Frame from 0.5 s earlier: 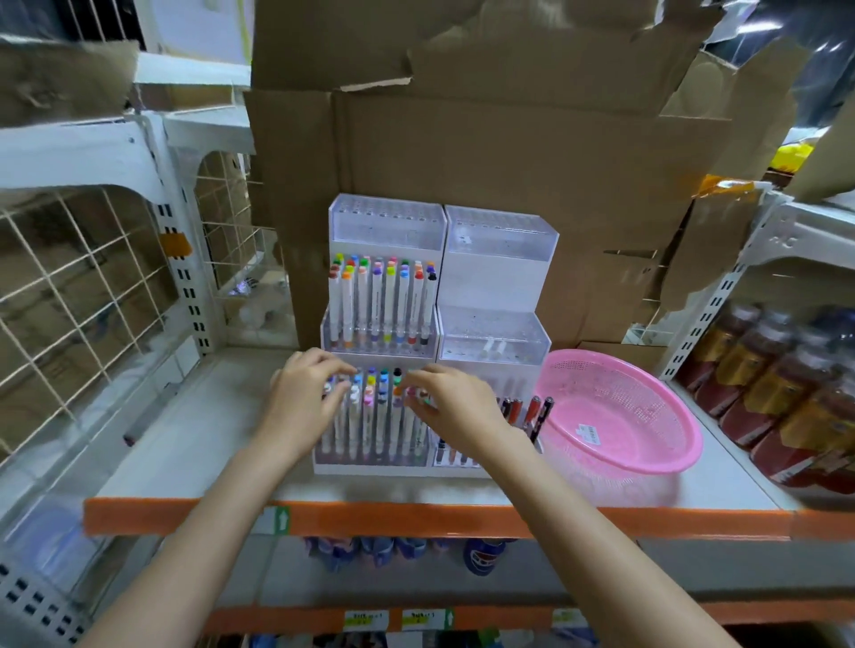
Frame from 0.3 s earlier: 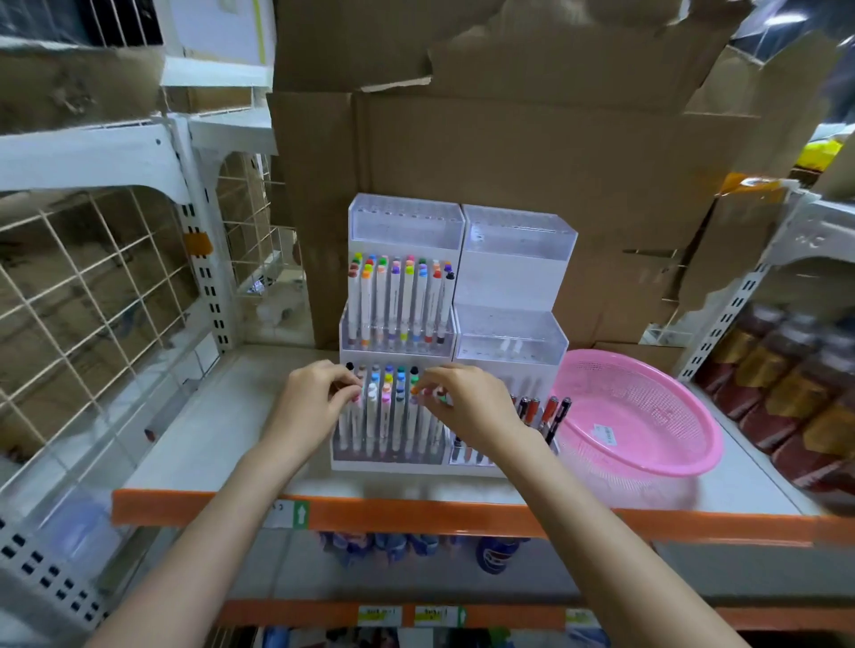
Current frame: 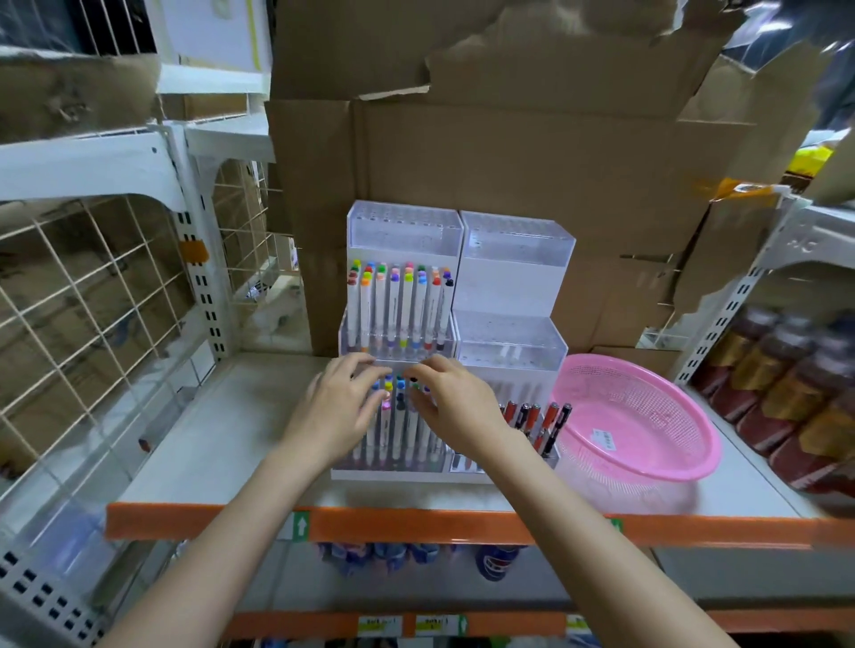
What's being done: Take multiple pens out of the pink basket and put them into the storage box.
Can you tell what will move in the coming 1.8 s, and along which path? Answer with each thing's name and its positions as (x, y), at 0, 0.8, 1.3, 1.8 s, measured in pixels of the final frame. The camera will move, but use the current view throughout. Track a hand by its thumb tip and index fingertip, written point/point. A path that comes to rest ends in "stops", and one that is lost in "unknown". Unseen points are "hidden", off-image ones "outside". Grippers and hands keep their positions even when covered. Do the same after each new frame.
left hand: (381, 392)/(384, 371) (388, 297)/(389, 255) (401, 291)/(405, 254) (401, 298)/(404, 256)
right hand: (409, 386)/(399, 368) (420, 302)/(415, 262) (417, 303)/(417, 258) (420, 309)/(417, 266)

